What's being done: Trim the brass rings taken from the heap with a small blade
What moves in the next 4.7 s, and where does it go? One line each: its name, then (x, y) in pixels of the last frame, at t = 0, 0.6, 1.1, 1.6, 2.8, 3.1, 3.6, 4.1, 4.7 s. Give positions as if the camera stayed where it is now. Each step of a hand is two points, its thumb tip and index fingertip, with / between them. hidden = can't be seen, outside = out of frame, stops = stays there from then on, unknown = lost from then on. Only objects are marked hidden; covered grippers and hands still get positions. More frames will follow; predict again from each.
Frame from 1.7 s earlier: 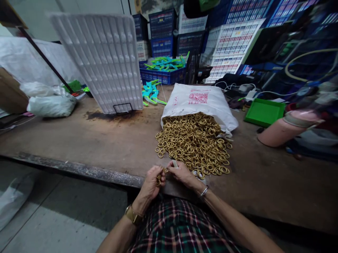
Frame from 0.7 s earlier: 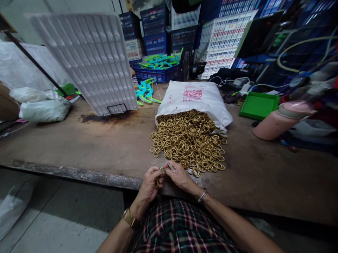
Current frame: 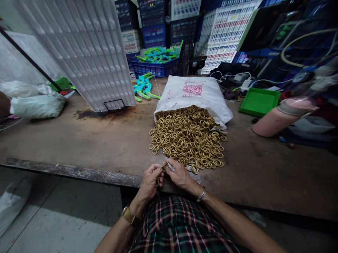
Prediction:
left hand: (161, 167)/(161, 170) (162, 169)/(161, 171) (160, 168)/(159, 171) (159, 169)/(159, 172) (156, 170)/(156, 172) (153, 167)/(154, 172) (155, 169)/(155, 171) (158, 171)/(157, 173) (157, 171)/(156, 170)
right hand: (165, 167)/(165, 168) (164, 165)/(165, 169) (169, 174)/(165, 172) (169, 174)/(165, 171) (158, 169)/(160, 172) (160, 166)/(161, 169) (160, 169)/(158, 171) (160, 170)/(160, 172) (157, 168)/(157, 170)

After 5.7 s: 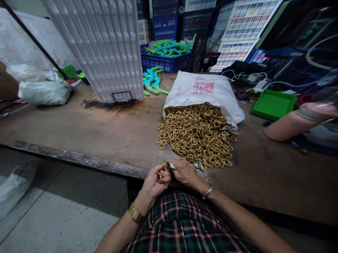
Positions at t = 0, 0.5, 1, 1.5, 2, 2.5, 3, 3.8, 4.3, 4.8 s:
small blade with white handle: (171, 165) (170, 167) (173, 164) (169, 169) (167, 154) (161, 149) (177, 151) (178, 154) stops
handful of brass rings: (160, 176) (160, 177) (158, 178) (158, 179) (158, 186) (156, 176) (156, 170) (162, 170) (165, 172) (166, 174)
brass ring: hidden hidden hidden hidden hidden hidden (170, 154) (167, 163) (169, 166) (170, 167)
left hand: (164, 166)/(164, 165) (164, 166)/(162, 167) (163, 166)/(163, 168) (163, 167)/(161, 168) (165, 175)/(163, 174) (158, 167)/(160, 166) (158, 161)/(156, 161) (166, 160)/(166, 158) (170, 162)/(167, 163) (172, 164)/(167, 165)
right hand: (173, 168)/(171, 171) (174, 170)/(170, 171) (175, 167)/(171, 168) (173, 171)/(169, 171) (171, 157)/(168, 154) (166, 152)/(164, 149) (170, 153)/(172, 156) (171, 160)/(173, 162) stops

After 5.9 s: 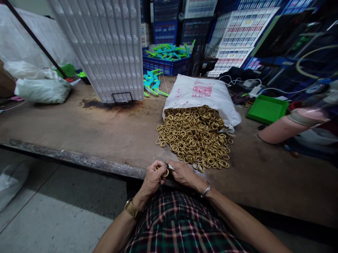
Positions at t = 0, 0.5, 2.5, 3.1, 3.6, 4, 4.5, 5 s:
small blade with white handle: (170, 167) (172, 164) (201, 167) (218, 171) (208, 169) (201, 167) (193, 174) (193, 174)
handful of brass rings: (164, 174) (163, 188) hidden hidden hidden hidden hidden hidden
brass ring: (167, 167) (168, 175) hidden hidden hidden hidden hidden hidden
brass ring: hidden hidden hidden (207, 174) (197, 169) (194, 170) (193, 172) (195, 175)
left hand: (167, 165)/(164, 169) (168, 181)/(164, 182) unknown
right hand: (173, 171)/(168, 171) (174, 168)/(170, 167) (205, 171)/(199, 165) (208, 171)/(207, 172) unknown

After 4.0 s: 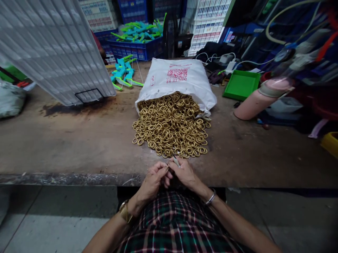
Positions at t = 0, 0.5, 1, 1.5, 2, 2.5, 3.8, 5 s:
small blade with white handle: (176, 162) (171, 169) (171, 169) (175, 159) (177, 163) (172, 164) (168, 165) (168, 158)
brass ring: (168, 167) (167, 169) (167, 174) hidden hidden hidden hidden hidden
brass ring: hidden hidden hidden hidden (168, 163) (164, 170) (161, 170) hidden
left hand: (169, 166)/(168, 171) (166, 168)/(166, 172) (167, 176)/(167, 183) (159, 170)/(161, 172) (164, 166)/(164, 167) (166, 170)/(166, 175) (158, 172)/(161, 181) (159, 158)/(159, 161)
right hand: (169, 162)/(170, 168) (173, 172)/(168, 172) (175, 172)/(169, 171) (176, 161)/(175, 158) (171, 162)/(171, 163) (165, 164)/(169, 169) (170, 168)/(167, 165) (162, 158)/(161, 159)

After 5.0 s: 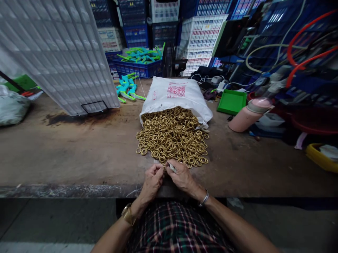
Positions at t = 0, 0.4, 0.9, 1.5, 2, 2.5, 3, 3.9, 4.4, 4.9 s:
small blade with white handle: (172, 167) (172, 164) (171, 166) (166, 173) (165, 173) (167, 166) (166, 173) (165, 170) (164, 174) (160, 178)
handful of brass rings: hidden hidden hidden hidden hidden (150, 186) (150, 189) (155, 191) (153, 192) (151, 191)
brass ring: (164, 167) (164, 170) (164, 171) (161, 171) (160, 173) hidden hidden hidden hidden hidden
left hand: (165, 167)/(164, 170) (165, 168)/(165, 172) (164, 169)/(164, 175) (159, 169)/(159, 174) (160, 173)/(159, 178) (153, 173)/(154, 177) (153, 172)/(154, 176) (157, 175)/(158, 177) (155, 176)/(155, 179) (155, 177)/(155, 179)
right hand: (167, 167)/(165, 169) (165, 165)/(168, 173) (165, 167)/(167, 173) (167, 175)/(164, 177) (167, 177)/(163, 174) (160, 168)/(162, 177) (160, 173)/(158, 176) (158, 171)/(161, 177) (162, 175)/(160, 179) (166, 182)/(159, 181)

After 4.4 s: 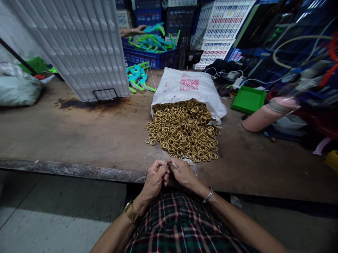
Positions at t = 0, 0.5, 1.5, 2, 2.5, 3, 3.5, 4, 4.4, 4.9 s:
small blade with white handle: (174, 164) (169, 168) (177, 160) (186, 157) (182, 158) (180, 157) (179, 160) (175, 168) (174, 168) (179, 160)
handful of brass rings: (163, 179) (161, 178) (156, 178) (163, 173) (160, 166) (166, 176) (167, 179) (166, 180) (162, 173) (159, 179)
brass ring: hidden hidden hidden (177, 158) (171, 160) (172, 162) (171, 164) (172, 166) (170, 167) hidden
left hand: (167, 164)/(165, 168) (166, 166)/(165, 168) (160, 165)/(160, 168) (169, 162)/(167, 164) (171, 161)/(169, 165) (173, 163)/(173, 166) (173, 164)/(171, 169) (171, 165)/(170, 168) (170, 166)/(168, 171) (163, 163)/(163, 168)
right hand: (172, 165)/(169, 168) (175, 172)/(168, 171) (182, 162)/(178, 158) (179, 156)/(179, 162) (173, 158)/(174, 161) (172, 157)/(175, 165) (171, 160)/(174, 165) (176, 169)/(174, 171) (176, 171)/(170, 169) (179, 161)/(178, 158)

